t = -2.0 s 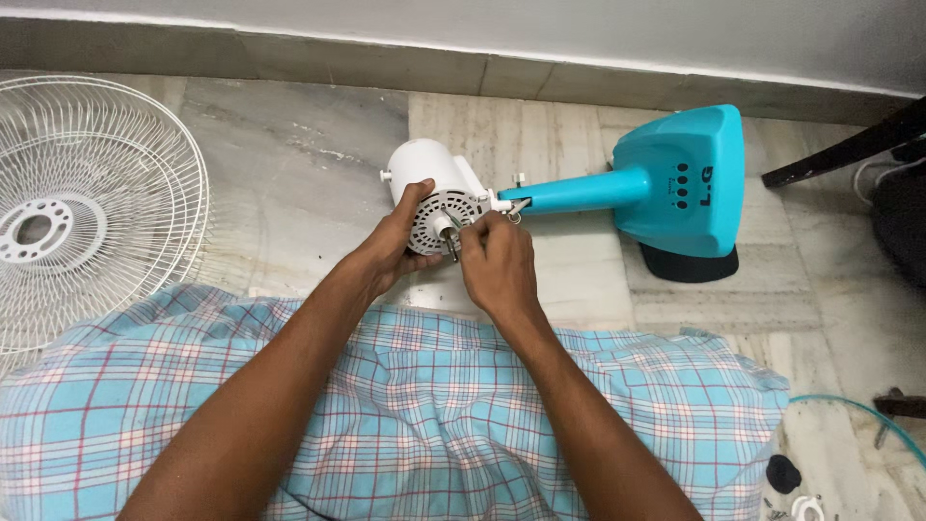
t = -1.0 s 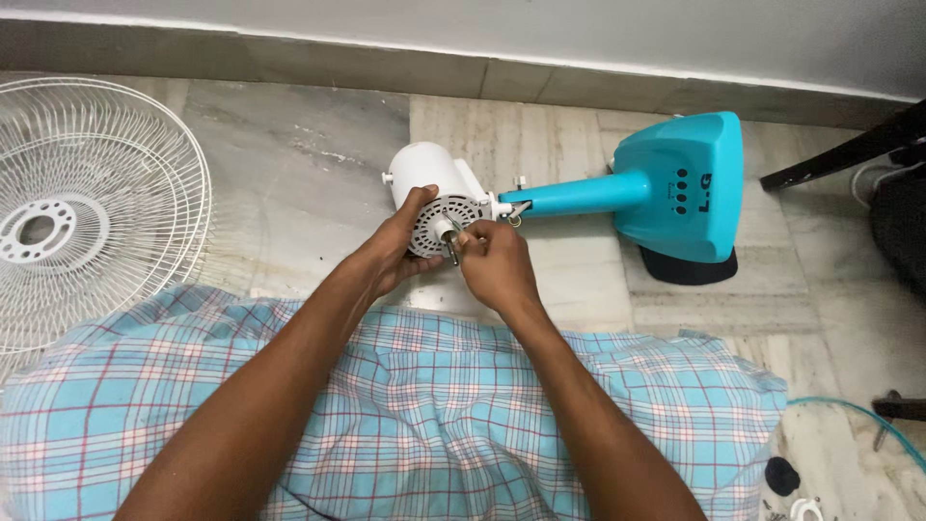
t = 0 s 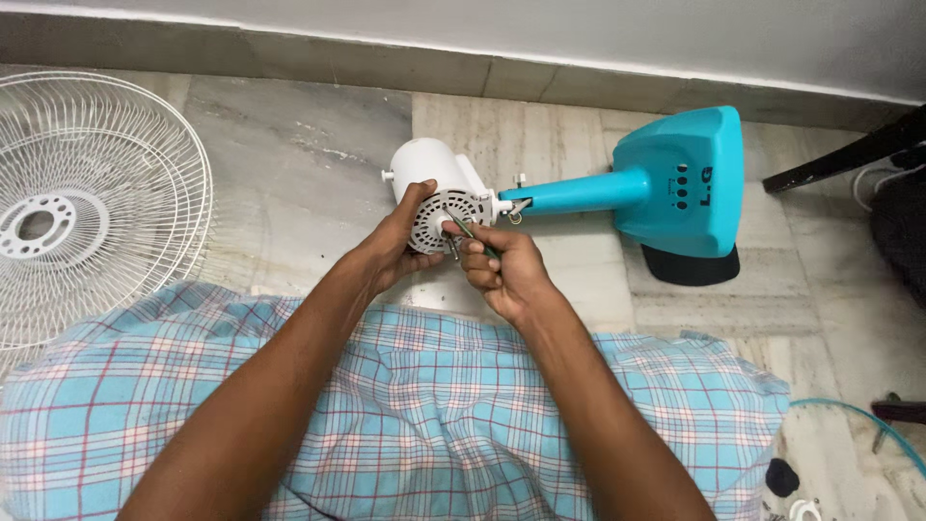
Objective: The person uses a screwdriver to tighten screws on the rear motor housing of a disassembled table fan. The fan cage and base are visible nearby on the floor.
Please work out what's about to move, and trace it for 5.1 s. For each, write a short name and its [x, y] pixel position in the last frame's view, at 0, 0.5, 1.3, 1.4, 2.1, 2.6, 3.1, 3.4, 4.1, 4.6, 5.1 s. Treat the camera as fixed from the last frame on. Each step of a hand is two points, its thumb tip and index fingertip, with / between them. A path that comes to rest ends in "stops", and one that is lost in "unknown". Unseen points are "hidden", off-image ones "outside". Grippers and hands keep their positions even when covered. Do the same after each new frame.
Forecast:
small green screwdriver: [470, 234] [453, 219] [463, 225] [461, 226] [456, 217] [464, 225] [462, 222] [449, 214] [461, 223] [451, 218] [467, 226]
right hand: [478, 229]/[448, 228] [463, 245]/[463, 244] [472, 224]/[472, 251] [472, 227]/[472, 249] [471, 248]/[472, 234] [479, 227]/[463, 229] [471, 224]/[451, 229] [460, 243]/[460, 231] [470, 224]/[468, 248] [468, 253]/[466, 242] [469, 229]/[466, 235]

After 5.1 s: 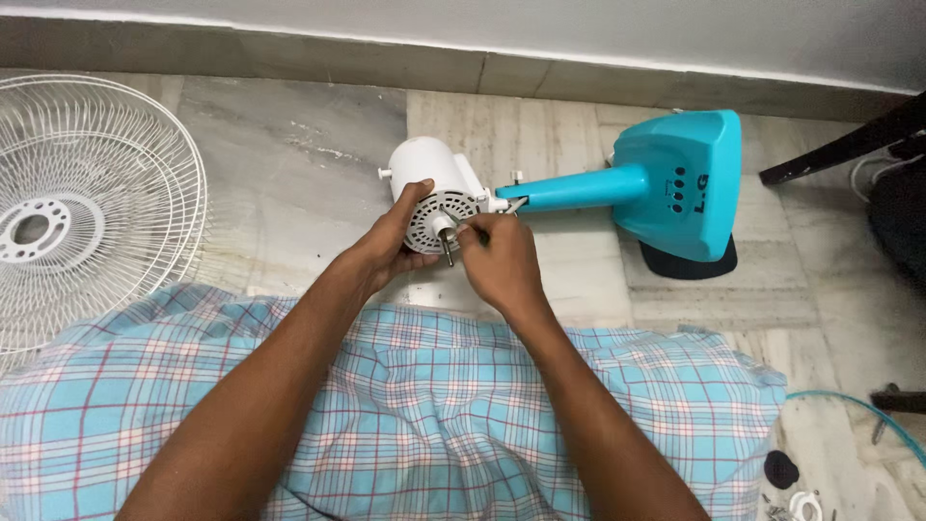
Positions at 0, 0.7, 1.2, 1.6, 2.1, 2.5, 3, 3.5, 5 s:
small green screwdriver: [463, 226] [456, 223] [440, 221] [464, 225] [455, 225] [455, 226] [454, 220] [448, 215] [448, 213]
right hand: [465, 229]/[462, 235] [466, 233]/[454, 225] [453, 245]/[452, 225] [470, 233]/[474, 238] [469, 233]/[461, 251] [469, 231]/[457, 250] [461, 228]/[451, 242] [455, 239]/[450, 213] [456, 237]/[456, 222]

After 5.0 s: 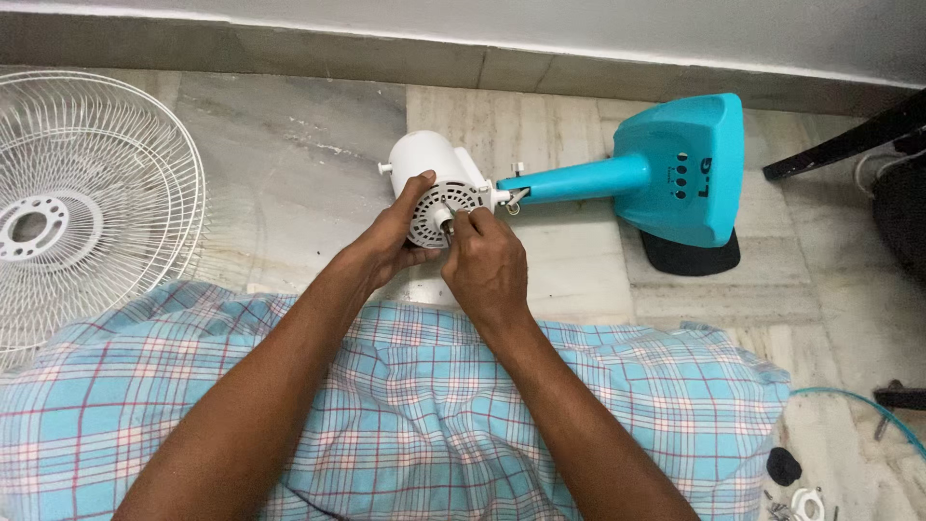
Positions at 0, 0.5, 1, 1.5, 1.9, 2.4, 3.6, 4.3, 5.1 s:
small green screwdriver: [450, 211] [449, 210] [478, 226] [464, 208] [478, 202] [496, 195] [452, 191] [463, 196] [469, 209]
right hand: [458, 235]/[458, 219] [455, 227]/[451, 226] [468, 221]/[468, 210] [465, 214]/[468, 210] [477, 209]/[476, 199] [478, 207]/[485, 198] [448, 203]/[458, 199] [448, 205]/[454, 206] [451, 220]/[454, 217]

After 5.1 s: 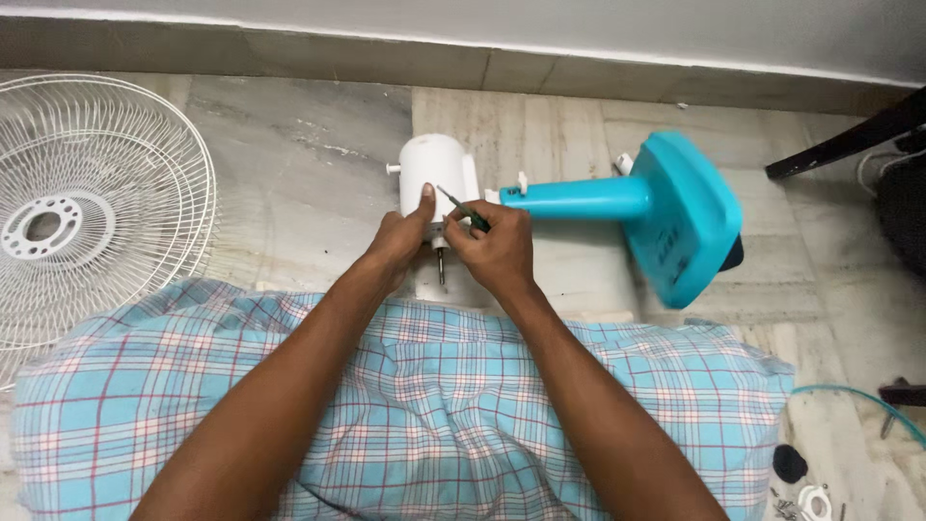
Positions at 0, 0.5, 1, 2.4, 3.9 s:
turquoise table fan body with white motor: [564, 200] [572, 208] [597, 218] stops
small green screwdriver: [467, 211] [516, 204] [701, 210] outside [596, 234]
small metal screw: hidden [476, 211] [644, 220] [805, 512] hidden
left hand: [428, 187]/[429, 222] [413, 179]/[400, 210] [644, 204]/[637, 205] [788, 501]/[787, 498] [432, 205]/[421, 185]
right hand: [450, 222]/[453, 220] [482, 213]/[482, 219] [658, 220]/[653, 230] outside [577, 241]/[580, 250]

